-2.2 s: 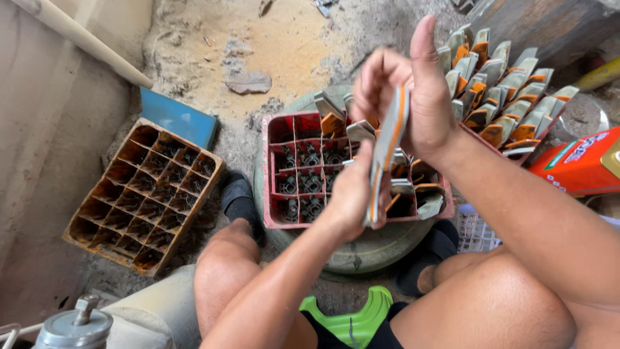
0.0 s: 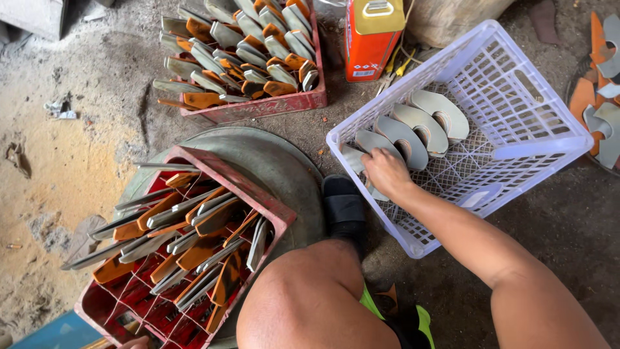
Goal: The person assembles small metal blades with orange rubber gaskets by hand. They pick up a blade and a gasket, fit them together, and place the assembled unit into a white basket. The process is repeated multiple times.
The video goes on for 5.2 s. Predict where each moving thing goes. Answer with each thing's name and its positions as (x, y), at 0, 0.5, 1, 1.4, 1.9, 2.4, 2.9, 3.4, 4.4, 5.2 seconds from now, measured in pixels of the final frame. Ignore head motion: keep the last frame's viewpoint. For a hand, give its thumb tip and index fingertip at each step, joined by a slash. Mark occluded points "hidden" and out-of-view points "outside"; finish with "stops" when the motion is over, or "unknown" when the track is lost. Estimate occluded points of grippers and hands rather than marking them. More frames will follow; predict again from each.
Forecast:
assembled grey and orange blade stack: (360, 167) (360, 175) (357, 174) (356, 174) (359, 137) (331, 173) (331, 173) (331, 173) (331, 173) hidden
grey notched blade: (95, 257) (95, 257) (95, 257) (95, 257) (95, 257) (95, 257) (95, 257) (95, 257) (92, 267) outside
orange rubber gasket: (113, 269) (113, 269) (113, 269) (113, 269) (113, 269) (113, 269) (106, 281) (81, 279) (88, 175) (35, 329)
right hand: (368, 173)/(370, 164) (365, 182)/(377, 173) (361, 187)/(376, 174) (358, 186)/(371, 174) (356, 164)/(366, 163) (287, 127)/(288, 119) (77, 315)/(44, 315) (36, 316)/(26, 322) (6, 226)/outside outside

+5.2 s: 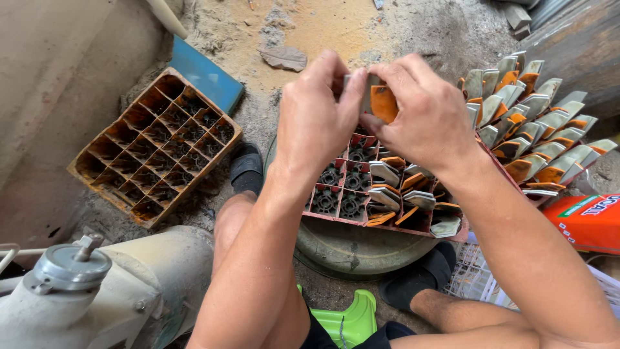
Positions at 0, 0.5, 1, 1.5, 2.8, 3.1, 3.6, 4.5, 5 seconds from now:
grey notched blade: (355, 89) (389, 88) (403, 100) (398, 93) (389, 84) (387, 86) (402, 84) stops
orange rubber gasket: (384, 103) (431, 108) (436, 90) (430, 77) (398, 86) (393, 87) (403, 86) (412, 87) (411, 85)
left hand: (364, 66)/(344, 83) (389, 114)/(374, 74) (406, 113)/(403, 92) (405, 103)/(398, 83) (392, 98)/(394, 82) (394, 97)/(396, 83) (409, 117)/(412, 115) (413, 128)/(406, 106) (413, 125)/(409, 108)
right hand: (359, 118)/(373, 70) (424, 56)/(397, 52) outside/(443, 19) outside/(455, 1) (406, 37)/(412, 24) (394, 43)/(408, 21) (396, 93)/(416, 8) (422, 53)/(410, 15) (418, 51)/(404, 15)

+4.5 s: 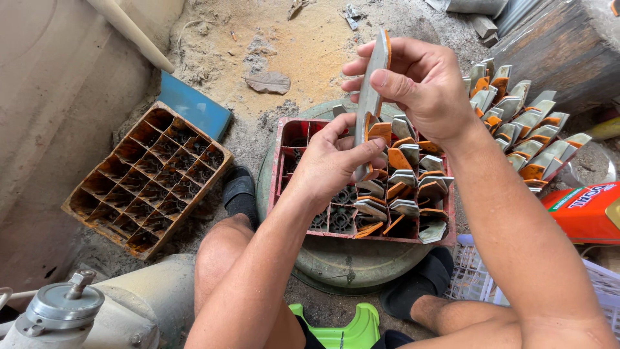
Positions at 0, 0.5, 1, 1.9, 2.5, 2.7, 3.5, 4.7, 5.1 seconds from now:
grey notched blade: (369, 102) (369, 100) (390, 111) (370, 127) (248, 84) (263, 85) (327, 99) (345, 104) (339, 105)
orange rubber gasket: (380, 104) (378, 102) (396, 111) (376, 127) (263, 85) (274, 87) (332, 99) (350, 103) (344, 107)
grey notched blade: (340, 111) (340, 111) (340, 111) (340, 111) (344, 109) (354, 79) (361, 83) (354, 103) (344, 109)
left hand: (382, 143)/(375, 123) (381, 140)/(378, 124) (386, 143)/(393, 142) (355, 117)/(374, 165) (248, 81)/(295, 87) (263, 86)/(301, 95) (333, 111)/(337, 96) (351, 116)/(352, 100) (349, 118)/(350, 100)
right hand: (376, 77)/(364, 43) (372, 75)/(359, 44) (382, 117)/(385, 59) (409, 31)/(380, 102) (352, 108)/(353, 105) (362, 60)/(360, 56) (357, 73)/(354, 28) (351, 86)/(342, 57) (339, 104)/(336, 33)

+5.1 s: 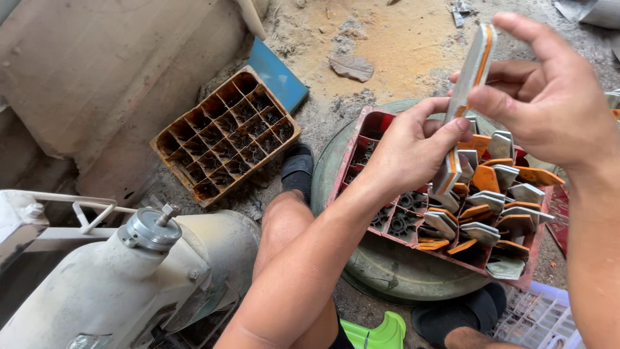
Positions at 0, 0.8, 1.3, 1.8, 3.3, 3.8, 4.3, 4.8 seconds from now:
grey notched blade: (457, 105) (471, 118) (470, 118) (462, 115) (516, 117) (492, 129) (457, 134) (458, 120)
orange rubber gasket: (463, 109) (479, 118) (477, 119) (470, 116) (523, 120) (502, 135) (466, 137) (464, 123)
grey notched blade: (468, 111) (487, 118) (483, 119) (475, 116) (530, 122) (508, 137) (471, 138) (469, 125)
left hand: (463, 121)/(464, 103) (471, 143)/(479, 139) (472, 140)/(478, 141) (464, 138)/(470, 139) (482, 126)/(489, 170) (460, 131)/(475, 168) (437, 132)/(442, 162) (442, 124)/(445, 156)
right hand: (468, 103)/(486, 27) (468, 129)/(492, 34) (462, 129)/(496, 30) (483, 82)/(468, 64) outside/(547, 81) (614, 9)/(531, 95) (532, 23)/(484, 110) (548, 26)/(496, 94)

